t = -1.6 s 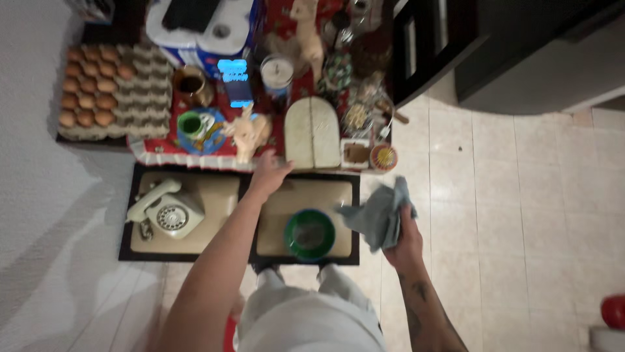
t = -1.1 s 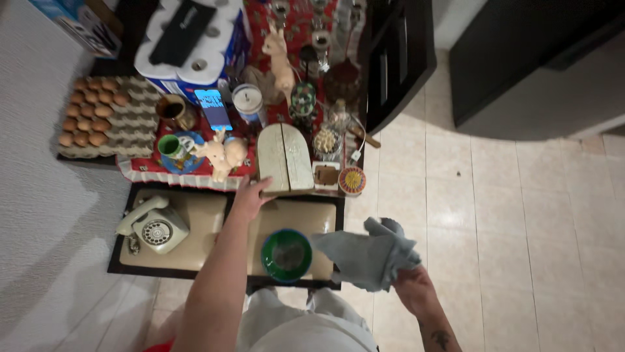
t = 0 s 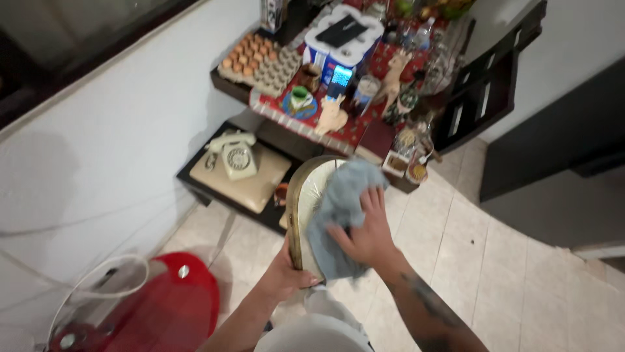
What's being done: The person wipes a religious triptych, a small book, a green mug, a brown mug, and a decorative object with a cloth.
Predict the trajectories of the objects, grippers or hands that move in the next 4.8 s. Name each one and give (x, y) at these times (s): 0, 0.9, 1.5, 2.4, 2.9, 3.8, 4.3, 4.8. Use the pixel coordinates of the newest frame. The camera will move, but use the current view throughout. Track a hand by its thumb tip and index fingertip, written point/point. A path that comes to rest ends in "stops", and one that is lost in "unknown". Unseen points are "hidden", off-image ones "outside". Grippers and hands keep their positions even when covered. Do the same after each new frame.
light blue cleaning cloth: (342, 215) outside outside outside outside outside outside outside
arched gold religious triptych: (317, 215) (281, 303) outside outside outside outside outside outside
left hand: (313, 279)/(308, 224) outside/(261, 335) outside outside outside outside outside outside
right hand: (330, 230)/(341, 199) outside outside outside outside outside outside outside

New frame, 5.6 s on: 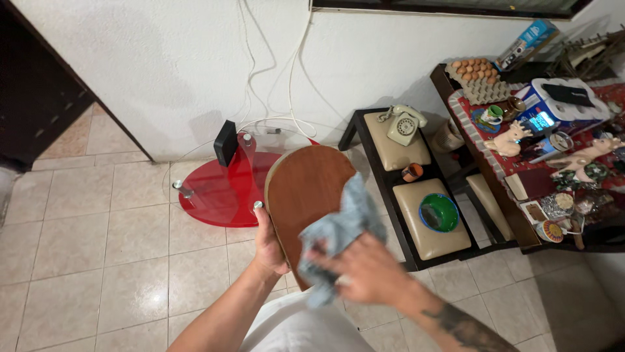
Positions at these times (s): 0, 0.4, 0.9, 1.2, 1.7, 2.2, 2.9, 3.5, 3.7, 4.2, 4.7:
light blue cleaning cloth: (339, 230) (333, 193) (341, 221) (357, 239) (355, 209) (380, 202) (341, 187) (363, 193) (390, 171) (327, 191) (314, 214)
arched gold religious triptych: (311, 210) (324, 237) (307, 195) (333, 212) (345, 242) (349, 240) (319, 207) (326, 187) (338, 187) (307, 233) (278, 178)
left hand: (252, 209)/(308, 199) (279, 208)/(329, 197) (246, 210)/(296, 187) (315, 249)/(327, 213) (335, 262)/(347, 227) (341, 258)/(352, 233) (296, 222)/(307, 195) (331, 236)/(324, 201) (286, 235)/(302, 191) (282, 247)/(282, 221) (259, 211)/(266, 192)
right hand: (333, 287)/(307, 251) (311, 198)/(328, 132) (335, 245)/(356, 196) (363, 223)/(377, 189) (341, 179)/(367, 139) (388, 202)/(392, 178) (367, 214)/(375, 186) (362, 210)/(360, 190) (388, 189)/(389, 180) (364, 199)/(357, 182) (318, 281)/(317, 238)

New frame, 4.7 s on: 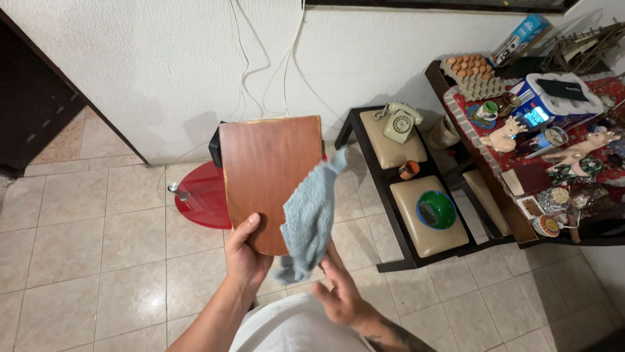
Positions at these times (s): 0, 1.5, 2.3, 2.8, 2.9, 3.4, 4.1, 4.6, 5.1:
light blue cleaning cloth: (310, 217) (311, 244) (281, 192) (271, 199) (274, 196) (354, 220) (427, 248) (485, 230) (332, 208)
arched gold religious triptych: (273, 181) (294, 216) (274, 209) (262, 193) (266, 190) (327, 179) (387, 206) (356, 203) (342, 187)
left hand: (255, 215)/(261, 195) (251, 229)/(288, 226) (257, 256)/(277, 218) (241, 241)/(265, 202) (243, 234)/(265, 196) (282, 192)/(294, 168) (320, 216)/(336, 200) (300, 233)/(315, 224) (279, 234)/(296, 207)
right hand: (314, 284)/(313, 240) (293, 296)/(285, 258) (268, 261)/(287, 209) (271, 258)/(271, 207) (274, 251)/(284, 205) (369, 211)/(363, 205) (438, 242)/(432, 236) (481, 246)/(470, 228) (313, 225)/(321, 201)

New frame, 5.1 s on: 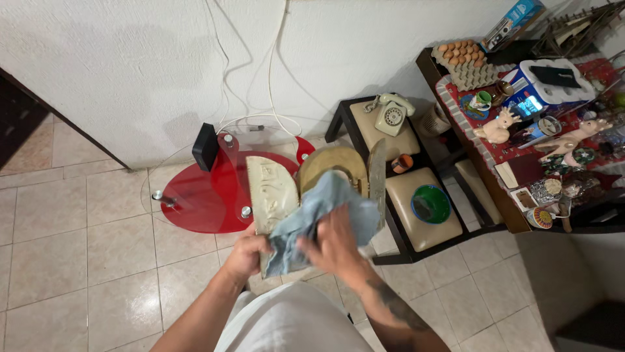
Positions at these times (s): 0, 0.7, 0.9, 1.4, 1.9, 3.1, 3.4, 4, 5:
light blue cleaning cloth: (320, 220) (278, 205) (272, 201) (318, 176) (284, 229) (365, 201) (366, 189) (378, 215) hidden
arched gold religious triptych: (330, 196) (327, 202) (320, 191) (294, 202) (285, 173) (308, 193) (309, 219) (271, 241) (159, 203)
left hand: (266, 250)/(283, 219) (280, 259)/(290, 231) (265, 246)/(281, 221) (251, 263)/(275, 219) (231, 244)/(249, 210) (230, 263)/(253, 231) (222, 264)/(247, 231) (197, 273)/(221, 242) (148, 244)/(145, 241)
right hand: (300, 242)/(309, 211) (259, 243)/(284, 207) (247, 253)/(266, 218) (318, 150)/(352, 115) (283, 284)/(290, 220) (373, 179)/(385, 158) (380, 160)/(386, 140) (403, 195)/(400, 192) (225, 230)/(227, 225)

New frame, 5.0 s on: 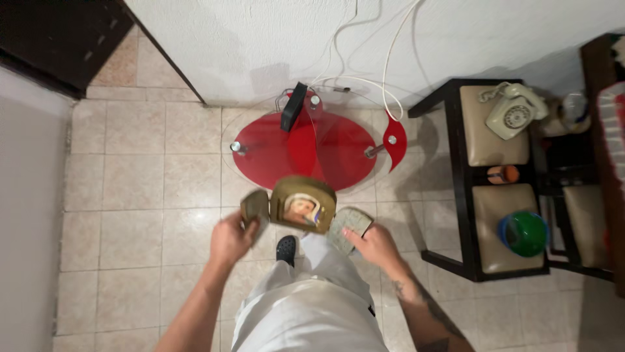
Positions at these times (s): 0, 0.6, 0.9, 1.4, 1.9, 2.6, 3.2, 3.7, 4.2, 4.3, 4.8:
light blue cleaning cloth: hidden hidden (289, 161) (281, 138) (281, 135) (283, 133) (303, 191) (376, 265) (528, 320) (555, 327) outside
arched gold religious triptych: (303, 206) (260, 136) (248, 112) (250, 103) (254, 100) (261, 93) (262, 98) (255, 111) stops
left hand: (257, 222)/(252, 216) (236, 162)/(231, 162) (232, 133)/(228, 129) (240, 130)/(236, 125) (245, 131)/(240, 123) (246, 125)/(243, 113) (244, 139)/(226, 125) (307, 209)/(298, 184) (524, 296)/(531, 290) (562, 303)/(571, 294) outside
right hand: (345, 232)/(343, 225) (293, 162)/(302, 163) (282, 145)/(293, 146) (281, 125)/(288, 123) (284, 124)/(290, 123) (281, 122)/(284, 123) (305, 190)/(311, 184) (377, 271)/(387, 260) (527, 337)/(555, 341) (547, 349)/(579, 351) outside/(611, 288)

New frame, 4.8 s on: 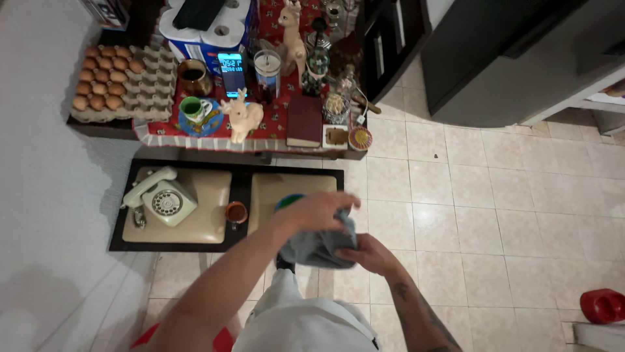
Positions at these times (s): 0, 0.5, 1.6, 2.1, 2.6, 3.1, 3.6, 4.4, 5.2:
light blue cleaning cloth: (320, 244) (383, 219) (338, 187) (318, 282) outside outside outside outside outside
small maroon book: (305, 121) (296, 116) (312, 186) (298, 311) outside outside outside outside outside
left hand: (342, 232)/(354, 208) (294, 127)/(283, 133) (349, 222)/(313, 204) (359, 328)/(305, 321) outside outside outside outside outside
right hand: (338, 253)/(339, 247) (400, 220)/(391, 216) (345, 204)/(328, 192) (328, 298)/(290, 296) outside outside outside outside outside

